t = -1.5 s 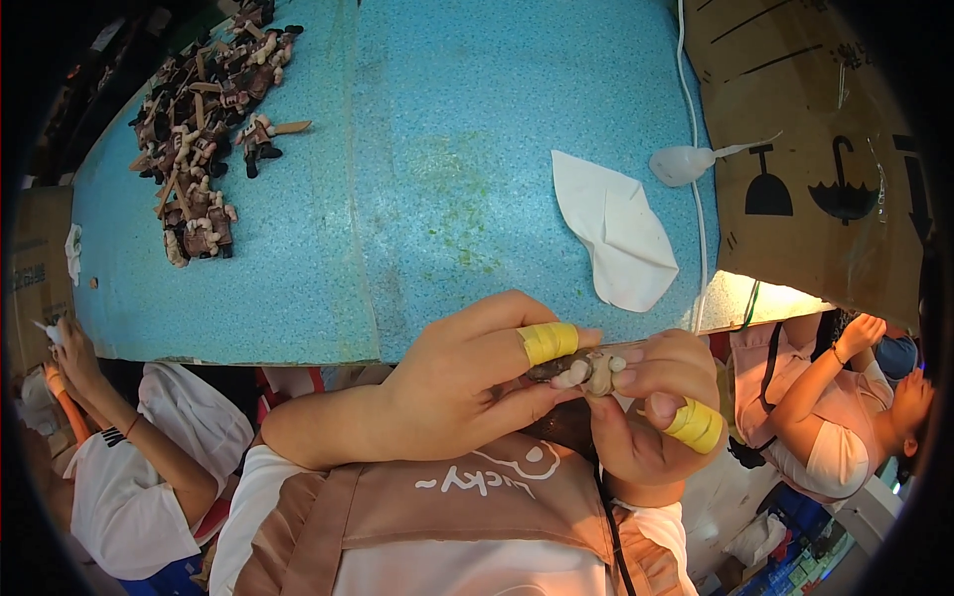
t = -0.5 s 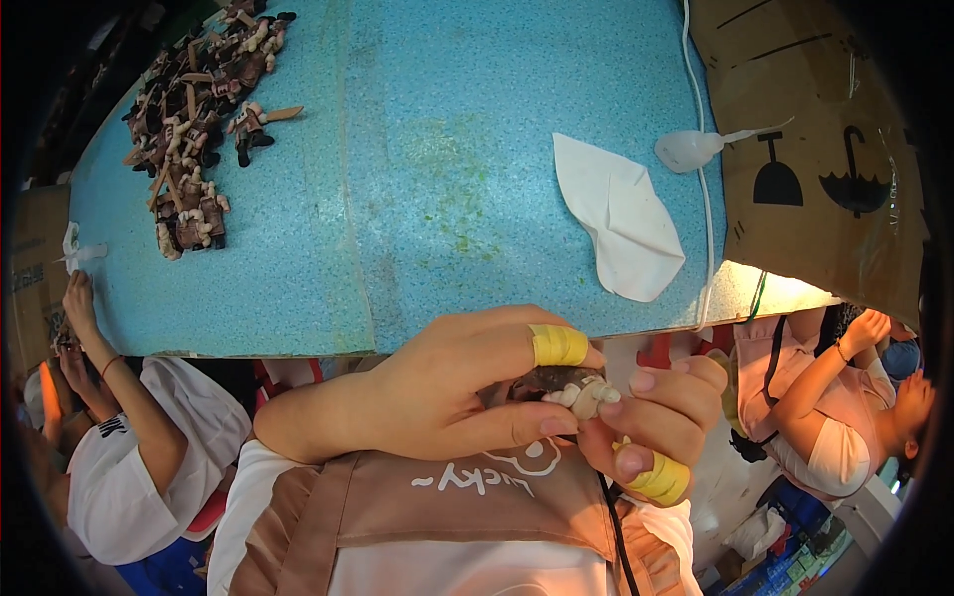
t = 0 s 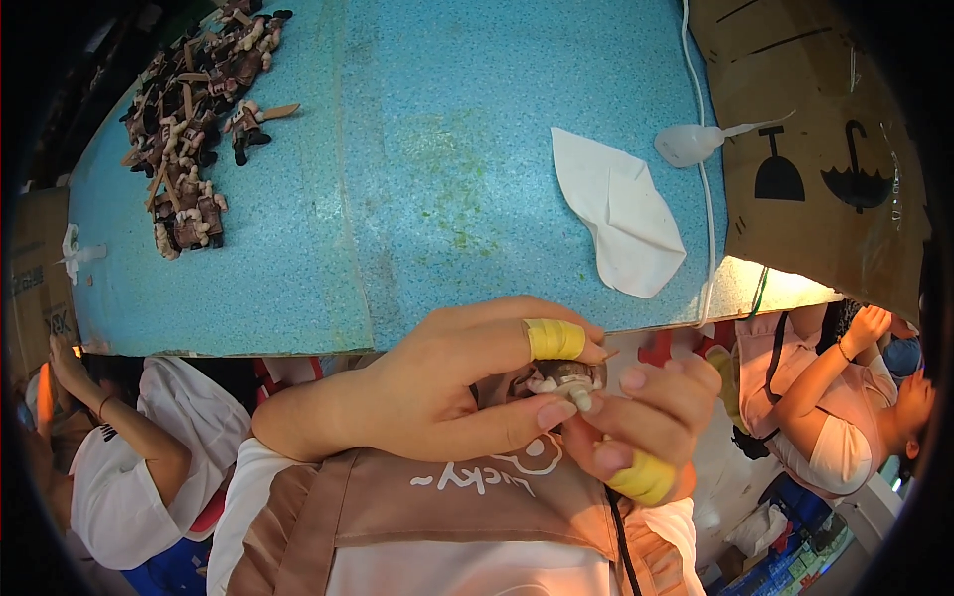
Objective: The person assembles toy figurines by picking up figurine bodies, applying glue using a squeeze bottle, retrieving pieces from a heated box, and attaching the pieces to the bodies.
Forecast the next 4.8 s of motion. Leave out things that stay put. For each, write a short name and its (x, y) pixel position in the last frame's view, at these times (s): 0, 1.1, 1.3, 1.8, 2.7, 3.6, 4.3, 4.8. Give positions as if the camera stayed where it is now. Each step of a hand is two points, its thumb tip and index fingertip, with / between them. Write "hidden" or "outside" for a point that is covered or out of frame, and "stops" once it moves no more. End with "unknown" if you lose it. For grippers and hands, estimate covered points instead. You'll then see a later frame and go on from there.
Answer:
brown toy figurine with sword: (558, 381) (564, 381) (567, 374) (567, 328) (578, 335) (573, 351) (580, 350) (580, 346)
left hand: (554, 420)/(584, 357) (538, 393)/(581, 349) (541, 382)/(577, 342) (542, 361)/(561, 283) (575, 392)/(593, 279) (554, 431)/(580, 304) (569, 422)/(581, 301) (568, 422)/(585, 298)
right hand: (573, 430)/(590, 440) (566, 392)/(608, 334) (567, 385)/(604, 323) (597, 366)/(642, 299) (606, 501)/(656, 300) (556, 442)/(659, 303) (556, 439)/(654, 323) (560, 437)/(654, 312)

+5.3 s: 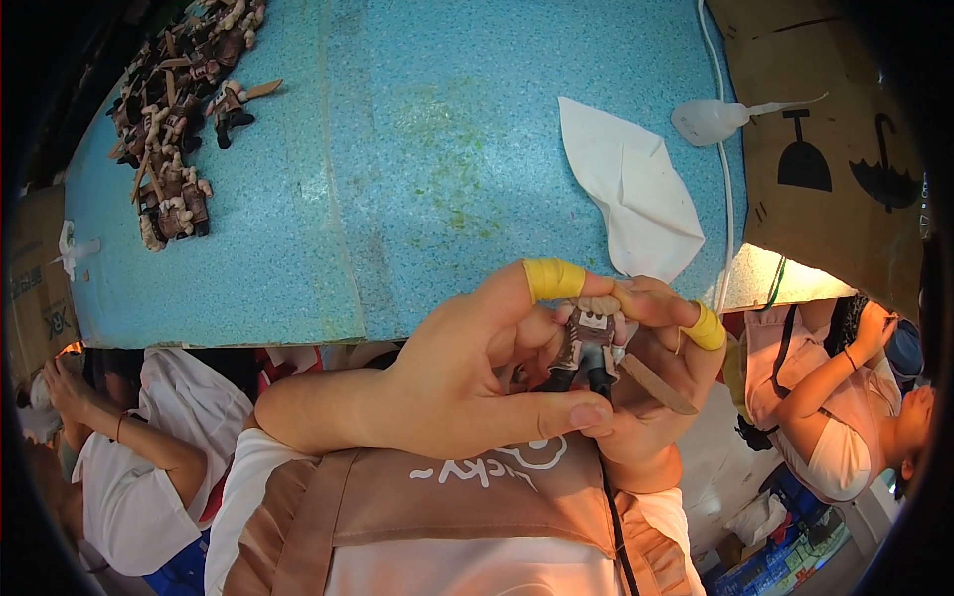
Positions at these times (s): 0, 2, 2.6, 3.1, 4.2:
right hand: (569, 438)/(669, 301) (608, 420)/(668, 310) (762, 536)/(690, 471) (704, 565)/(622, 403) (765, 473)/(640, 308)

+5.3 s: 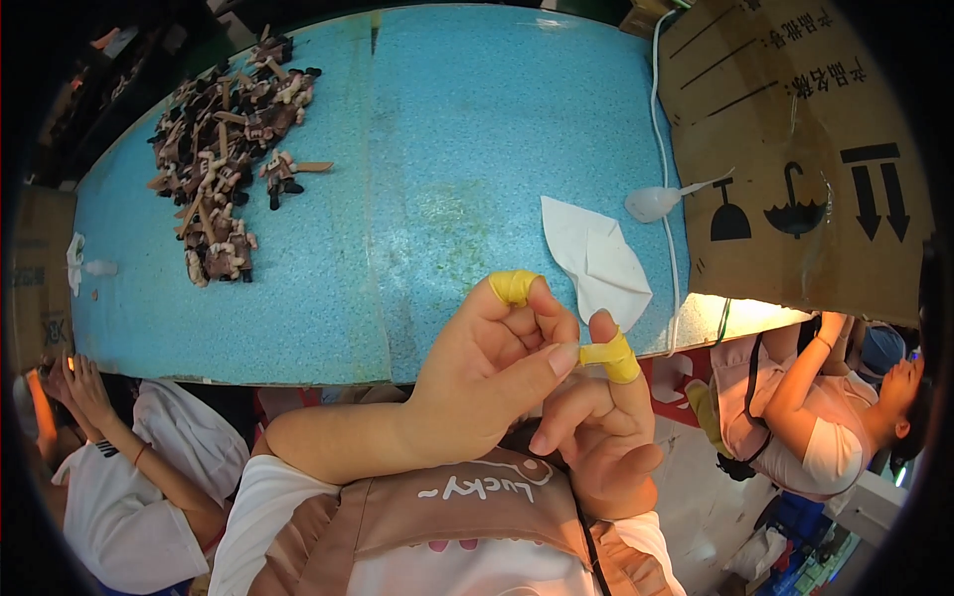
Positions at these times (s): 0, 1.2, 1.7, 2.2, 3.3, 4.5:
brown toy figurine with sword: (280, 174) (280, 174) (280, 174) (280, 174) (279, 168) (509, 327)
translucent glue squeeze bottle: (651, 203) (651, 203) (651, 203) (651, 203) (651, 203) (613, 426)
left hand: (564, 353)/(551, 305) (578, 345)/(572, 295) (551, 362)/(586, 336) (512, 322)/(569, 333) (289, 167)/(267, 127) (501, 360)/(513, 303)
right hand: (671, 470)/(596, 311) (663, 458)/(562, 326) (596, 447)/(564, 316) (545, 460)/(497, 328) (682, 277)/(738, 243) (602, 475)/(651, 379)

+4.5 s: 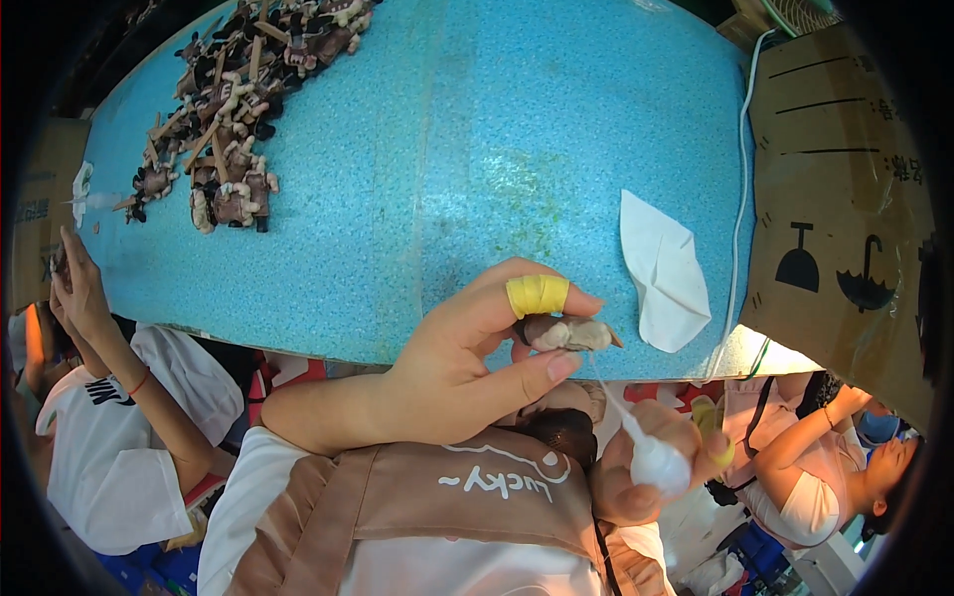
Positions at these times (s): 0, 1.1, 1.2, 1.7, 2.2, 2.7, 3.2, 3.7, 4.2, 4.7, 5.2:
brown toy figurine with sword: (566, 334) (569, 350) (567, 350) (573, 357) (578, 352) (594, 361) (589, 352) (590, 345) (588, 350) (581, 323) (566, 305)
translucent glue squeeze bottle: (659, 465) (623, 500) (622, 500) (638, 500) (649, 505) (657, 494) (659, 490) (659, 494) (655, 485) (703, 439) (709, 201)
left hand: (552, 371)/(580, 311) (552, 384)/(577, 330) (550, 384)/(576, 329) (553, 383)/(578, 336) (552, 385)/(574, 331) (562, 395)/(577, 338) (558, 384)/(580, 320) (564, 377)/(586, 315) (564, 381)/(585, 314) (539, 350)/(552, 286) (508, 301)/(505, 230)
right hand: (631, 508)/(702, 420) (589, 524)/(644, 509) (588, 523)/(642, 506) (604, 511)/(654, 496) (618, 538)/(670, 506) (621, 535)/(669, 494) (621, 521)/(668, 493) (624, 526)/(672, 492) (608, 513)/(658, 487) (670, 448)/(722, 394) (686, 219)/(721, 201)

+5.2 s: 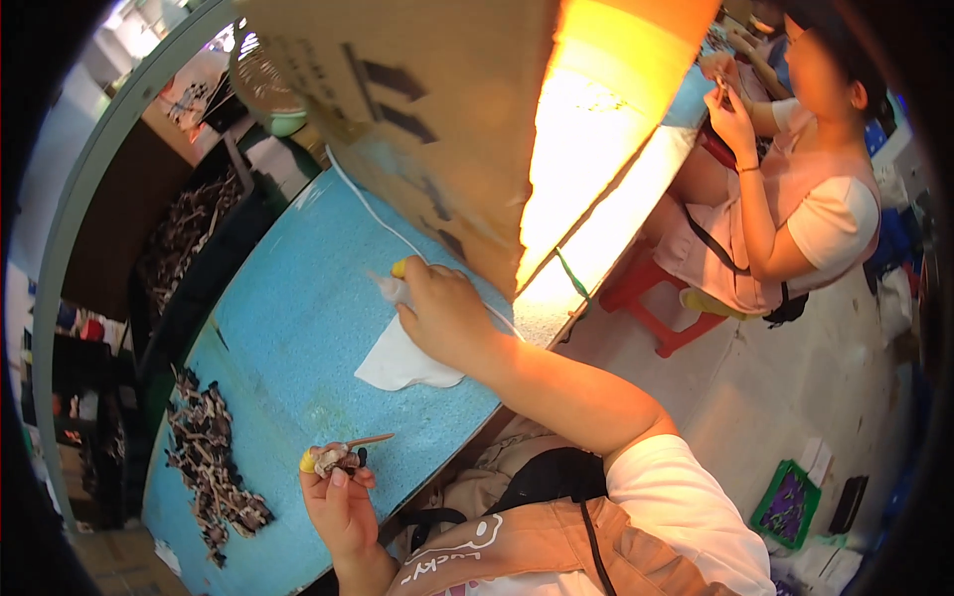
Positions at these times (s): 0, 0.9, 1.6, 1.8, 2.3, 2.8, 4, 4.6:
brown toy figurine with sword: (337, 459) (377, 466) (401, 473) (404, 470) (413, 471) (421, 481) (421, 495) (416, 473)
small beige figurine collar piece: hidden hidden (416, 458) (418, 456) (422, 464) (430, 480) hidden (419, 468)
left hand: (338, 473)/(315, 446) (375, 481)/(359, 445) (420, 488)/(400, 454) (420, 485)/(398, 453) (421, 477)/(397, 450) (420, 493)/(415, 465) (429, 510)/(395, 471) (405, 480)/(418, 448)
right hand: (405, 312)/(403, 276) (550, 248)/(560, 233) (426, 475)/(421, 456) (426, 472)/(423, 450) (426, 474)/(430, 464) (435, 492)/(435, 480) (448, 495)/(434, 479) (429, 483)/(413, 454)

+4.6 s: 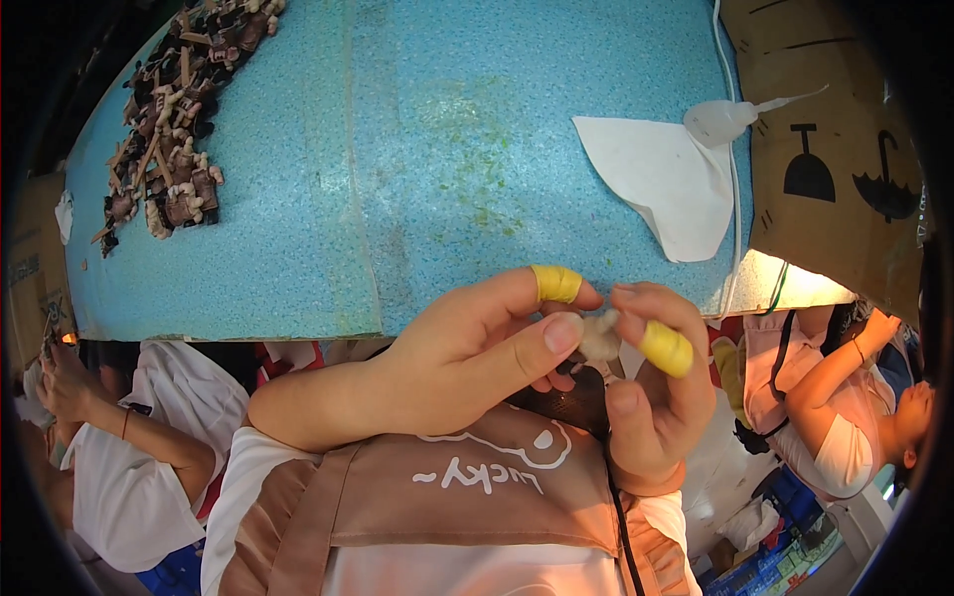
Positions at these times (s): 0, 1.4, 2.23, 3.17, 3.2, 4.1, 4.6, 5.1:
brown toy figurine with sword: (587, 341) (588, 358) (590, 366) (588, 365) (589, 365) (600, 365) (574, 357) (565, 366)
small beige figurine collar piece: (599, 340) (592, 324) (596, 334) (597, 334) (597, 333) (586, 358) (555, 358) hidden
left hand: (560, 337)/(588, 296) (557, 451)/(583, 297) (562, 460)/(596, 308) (578, 447)/(585, 317) (580, 446)/(585, 314) (585, 434)/(603, 237) (572, 394)/(591, 245) (561, 411)/(578, 241)
right hand: (607, 378)/(633, 327) (575, 440)/(594, 295) (570, 450)/(615, 314) (573, 456)/(611, 298) (572, 454)/(609, 299) (572, 369)/(612, 317) (567, 369)/(597, 326) (564, 374)/(590, 322)

